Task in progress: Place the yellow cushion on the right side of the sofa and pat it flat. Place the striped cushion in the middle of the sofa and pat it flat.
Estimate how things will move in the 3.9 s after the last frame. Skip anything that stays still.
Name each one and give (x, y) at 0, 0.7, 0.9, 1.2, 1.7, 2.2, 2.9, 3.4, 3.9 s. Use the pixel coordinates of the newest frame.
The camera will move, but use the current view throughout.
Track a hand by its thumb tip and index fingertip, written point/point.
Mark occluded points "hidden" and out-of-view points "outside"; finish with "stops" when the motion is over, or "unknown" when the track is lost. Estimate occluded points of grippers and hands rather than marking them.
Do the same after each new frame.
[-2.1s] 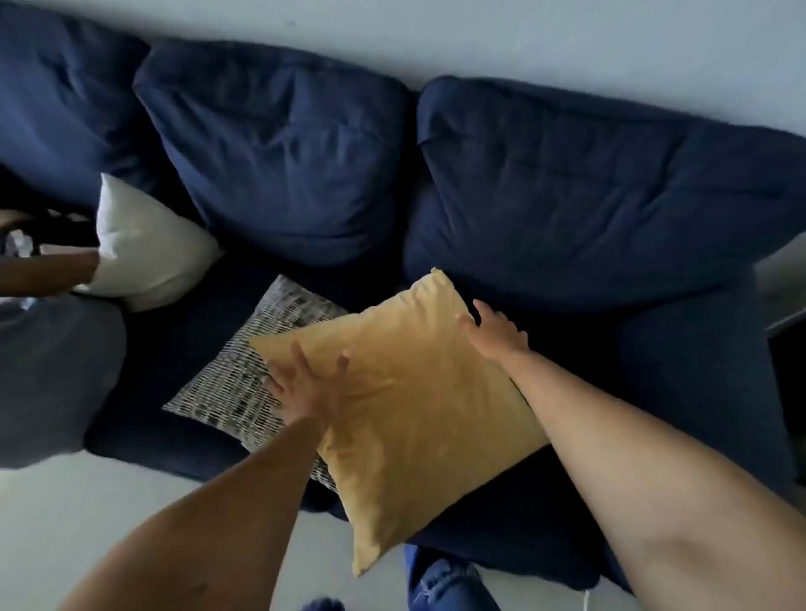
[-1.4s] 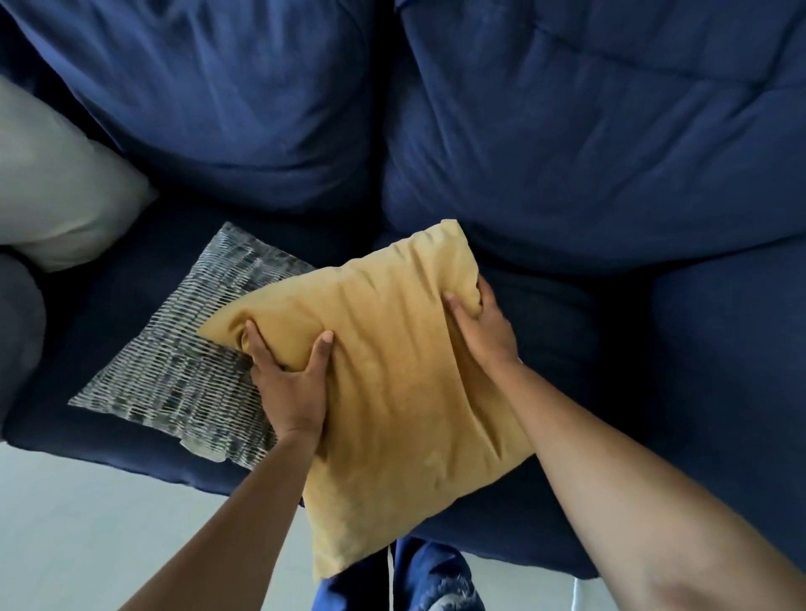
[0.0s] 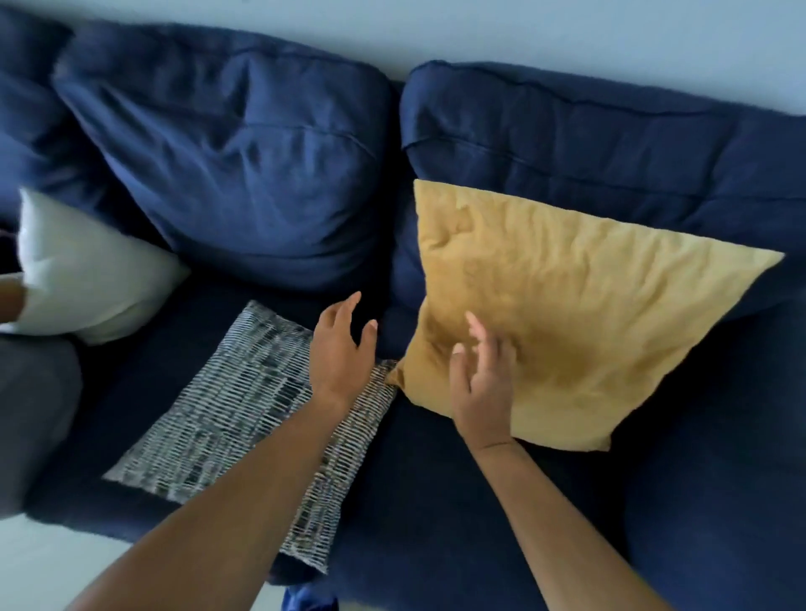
black and white striped cushion: (258, 422) (246, 427) (252, 426) (223, 404) (231, 256) (236, 256) (214, 222) (234, 228) (235, 229)
left hand: (371, 319)/(353, 292) (229, 367)/(213, 341) (240, 368)/(223, 343) (208, 347)/(194, 317) (196, 262)/(173, 234) (175, 208)/(155, 209) (160, 183)/(138, 167) (220, 211)/(217, 176) (207, 197)/(197, 165)
right hand: (463, 345)/(471, 314) (330, 394)/(372, 393) (333, 396)/(376, 402) (300, 377)/(348, 368) (297, 284)/(338, 256) (340, 232)/(372, 232) (336, 218)/(369, 216) (301, 224)/(312, 189) (294, 243)/(314, 212)

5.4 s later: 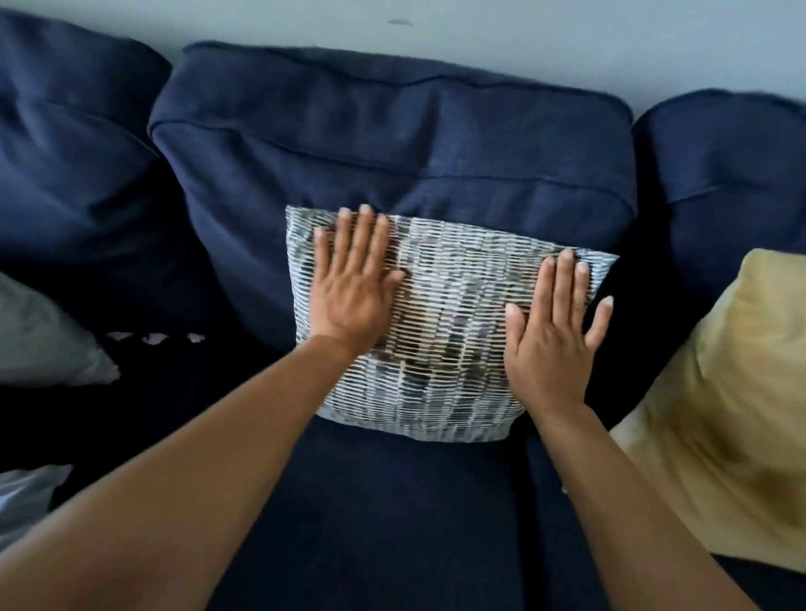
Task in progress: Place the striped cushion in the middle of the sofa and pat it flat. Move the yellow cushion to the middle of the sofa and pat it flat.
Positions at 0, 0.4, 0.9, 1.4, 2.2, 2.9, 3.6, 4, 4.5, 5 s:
yellow cushion: (737, 422) (737, 422) (737, 422) (737, 422) (737, 422) (756, 405) (726, 384) (767, 390) (724, 375) (712, 372)
left hand: (395, 266)/(376, 216) (370, 261)/(344, 216) (408, 291)/(393, 242) (404, 299)/(393, 249) (447, 326)/(435, 269) outside/(738, 326) outside/(741, 324) outside outside/(803, 257) outside/(801, 258)
right hand: (517, 305)/(560, 262) (436, 294)/(453, 239) (471, 305)/(496, 254) (479, 317)/(497, 267) (537, 333)/(568, 289) outside outside outside outside outside

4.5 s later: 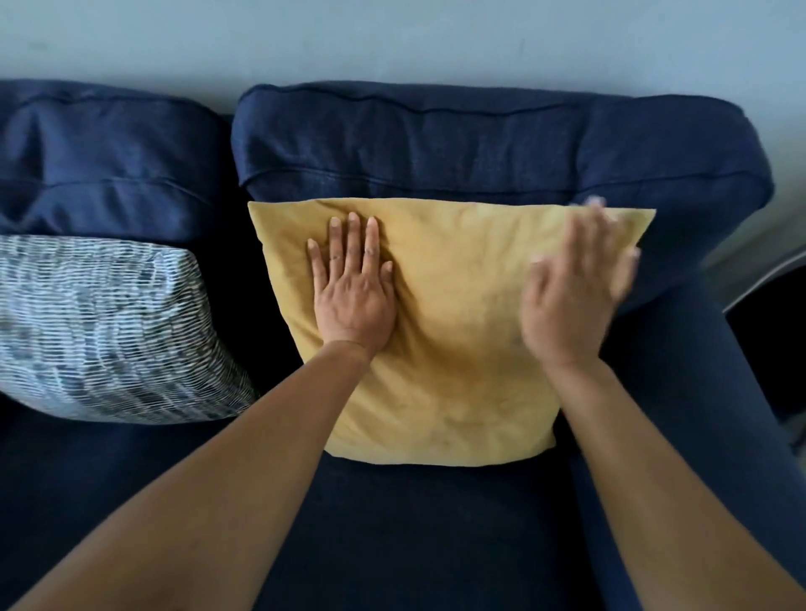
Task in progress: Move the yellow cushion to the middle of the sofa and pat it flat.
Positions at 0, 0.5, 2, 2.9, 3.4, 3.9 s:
yellow cushion: (447, 328) (444, 327) (450, 309) (448, 322) (437, 326) (436, 329)
left hand: (384, 261)/(363, 220) (381, 262)/(359, 221) (385, 347)/(362, 304) (375, 355)/(355, 310) (390, 358)/(368, 305) (410, 268)/(401, 219)
right hand: (544, 254)/(581, 211) (552, 250)/(583, 217) (513, 358)/(555, 323) (419, 290)/(436, 234) (525, 272)/(542, 232) (535, 273)/(550, 236)

